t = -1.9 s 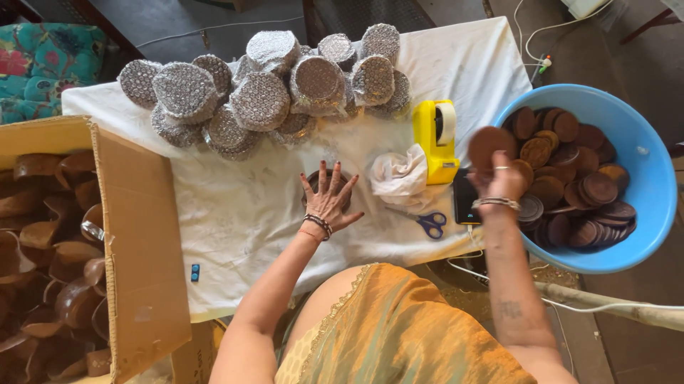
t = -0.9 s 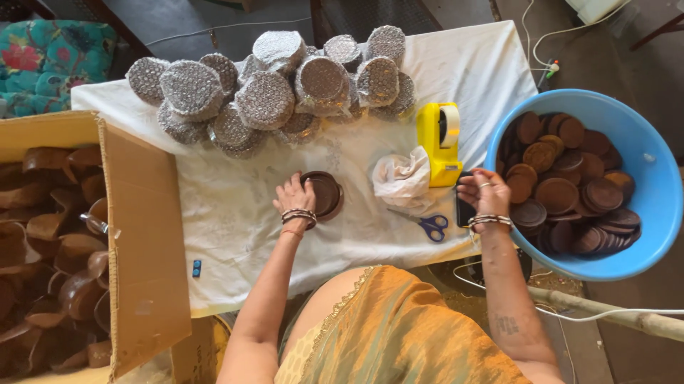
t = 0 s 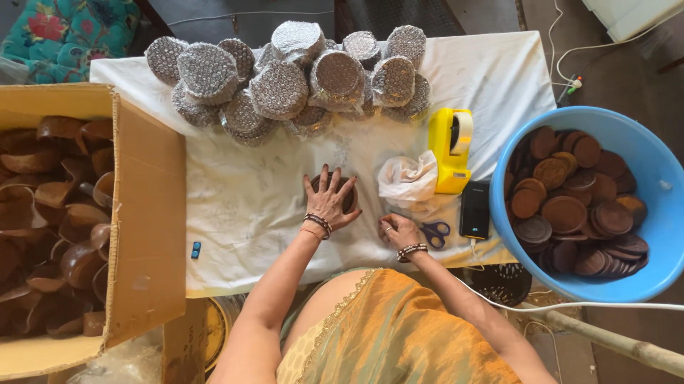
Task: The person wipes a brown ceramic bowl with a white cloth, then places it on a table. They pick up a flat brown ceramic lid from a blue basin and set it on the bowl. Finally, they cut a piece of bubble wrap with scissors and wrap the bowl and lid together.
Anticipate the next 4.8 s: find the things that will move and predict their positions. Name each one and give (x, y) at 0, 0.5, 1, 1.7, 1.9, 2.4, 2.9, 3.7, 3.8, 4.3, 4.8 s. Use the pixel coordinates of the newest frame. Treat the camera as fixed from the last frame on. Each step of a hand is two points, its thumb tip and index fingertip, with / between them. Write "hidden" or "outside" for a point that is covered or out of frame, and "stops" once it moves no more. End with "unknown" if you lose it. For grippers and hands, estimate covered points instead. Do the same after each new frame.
flat round brown lid: (335, 190) (335, 190) (331, 192) (541, 218) stops
left hand: (358, 214)/(353, 178) (346, 207)/(341, 170) (329, 211)/(331, 184) (454, 227)/(461, 209) (391, 223)/(393, 207) (338, 225)/(333, 204) (256, 271)/(255, 263) (133, 349)/(114, 344) (128, 351)/(93, 353) (32, 369)/(41, 374) outside
right hand: (382, 222)/(380, 223) (380, 223)/(380, 223) (380, 226)/(379, 224) (380, 230)/(382, 215) (382, 228)/(379, 228) (381, 222)/(378, 222) (385, 206)/(383, 205) (348, 219)/(352, 216) (349, 217)/(354, 214) (351, 216)/(357, 213) (316, 212)/(321, 215)

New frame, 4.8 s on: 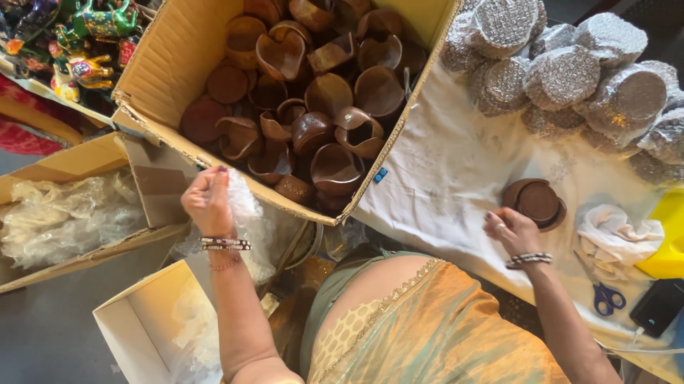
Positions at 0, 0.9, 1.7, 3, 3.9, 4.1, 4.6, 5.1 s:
clear bubble wrap sheet: (239, 208) (319, 241) (450, 196) (559, 197) (521, 199) (523, 194) (525, 198) (526, 183)
left hand: (219, 176)/(223, 180) (284, 274)/(287, 234) (273, 225)/(259, 220) (529, 205)/(522, 201) (463, 166)/(464, 159) (463, 162)/(462, 158) (477, 175)/(483, 166) (480, 178)/(485, 178)
right hand: (491, 217)/(488, 222) (363, 243)/(343, 226) (500, 187)/(505, 174) (563, 229)/(552, 206) (572, 221)/(570, 212) (567, 220)/(566, 212) (564, 213)/(555, 216) (535, 211)/(529, 209)

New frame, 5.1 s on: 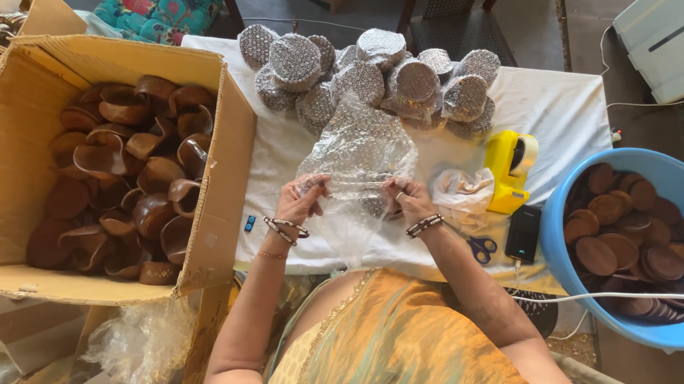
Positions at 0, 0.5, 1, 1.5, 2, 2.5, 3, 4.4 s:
clear bubble wrap sheet: (358, 171) (361, 163) (339, 154) (346, 176) (297, 189) (303, 190) (338, 184) (359, 195)
left hand: (322, 183)/(329, 180) (351, 217)/(356, 211) (334, 195)/(341, 194) (343, 200)/(345, 199) (300, 191)/(303, 196) (314, 192)/(316, 195) (333, 186)/(331, 186) (341, 186)/(341, 193)
right hand: (388, 186)/(384, 186) (396, 169)/(387, 179) (368, 201)/(368, 192) (370, 205)/(373, 205) (358, 227)/(354, 225) (363, 213)/(367, 216) (350, 226)/(351, 186) (385, 198)/(381, 192)

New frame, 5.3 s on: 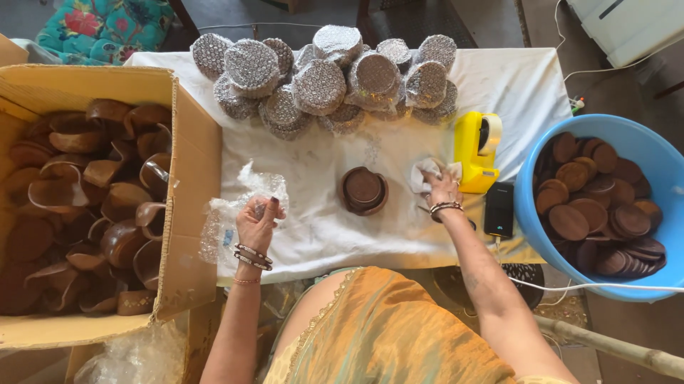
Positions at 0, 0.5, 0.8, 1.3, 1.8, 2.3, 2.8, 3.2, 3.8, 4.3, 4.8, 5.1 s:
brown bowl with stacked lids: (363, 191) (363, 191) (363, 191) (360, 189) (397, 180) stops
clear bubble wrap sheet: (242, 210) (251, 212) (306, 209) (244, 221) (256, 222) (294, 203) (318, 203) (322, 202) (318, 192) (316, 192) (325, 188) (324, 192)
crumpled white cloth: (434, 177) (436, 149) stops
left hand: (273, 199)/(274, 205) (290, 201)/(292, 198) (314, 208)/(324, 213) (286, 196)/(297, 193) (306, 212)/(308, 201) (348, 230)/(346, 215) (314, 193)/(310, 168) (332, 203)/(325, 203) (311, 188)/(307, 190) (309, 187)/(299, 193) (307, 192)/(298, 200) (299, 194)/(302, 191)
right hand: (427, 192)/(424, 170) (400, 165)/(414, 138) (336, 223)/(327, 177) (337, 216)/(332, 194) (375, 197)/(369, 177) (340, 193)/(337, 186) (353, 192)/(354, 193) (356, 184)/(357, 188) (338, 199)/(357, 162) (333, 210)/(356, 168) (358, 185)/(355, 183) (356, 185)/(352, 188)

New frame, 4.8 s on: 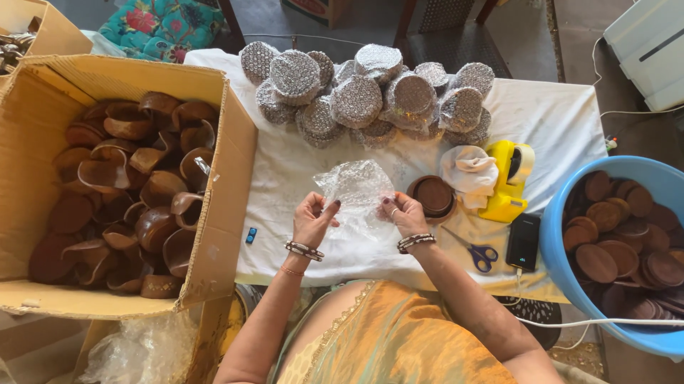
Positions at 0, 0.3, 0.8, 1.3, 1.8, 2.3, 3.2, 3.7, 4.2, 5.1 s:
clear bubble wrap sheet: (354, 199) (352, 203) (350, 200) (355, 201) (339, 189) (325, 208) (356, 209) (360, 200) (331, 208) (362, 184)
left hand: (336, 201)/(327, 208) (328, 202)/(331, 200) (326, 203)/(331, 200) (320, 198)/(316, 199) (324, 202)/(332, 202) (363, 227)/(364, 206) (337, 210)/(320, 171) (324, 198)/(324, 189) (357, 220)/(364, 209) (327, 217)/(328, 214)
right hand: (385, 201)/(382, 198) (384, 200)/(380, 203) (384, 195)/(382, 206) (392, 193)/(388, 199) (402, 188)/(401, 183) (371, 207)/(375, 194) (391, 220)/(379, 207) (408, 189)/(407, 175) (370, 198)/(359, 198) (405, 182)/(402, 169)

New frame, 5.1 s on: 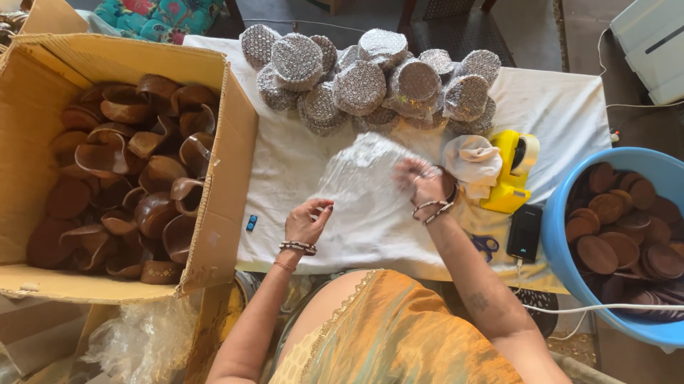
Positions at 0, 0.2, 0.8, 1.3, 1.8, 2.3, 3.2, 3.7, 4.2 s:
clear bubble wrap sheet: (366, 176) (400, 146) (340, 198) (336, 200) (330, 198) (327, 195) (342, 196) (354, 200) (348, 199)
left hand: (331, 208)/(331, 205) (328, 210)/(325, 196) (309, 199)/(300, 184) (329, 222)/(316, 195) (347, 218)/(348, 197) (352, 247)/(350, 216) (350, 247)/(349, 217) (341, 166)/(328, 152) (350, 152)/(350, 154)
right hand: (409, 174)/(407, 161) (430, 150)/(421, 137) (348, 263)/(337, 231) (353, 258)/(351, 235) (355, 243)/(353, 232) (364, 188)/(370, 183) (367, 220)/(353, 200) (371, 233)/(353, 211) (372, 236)/(355, 212)

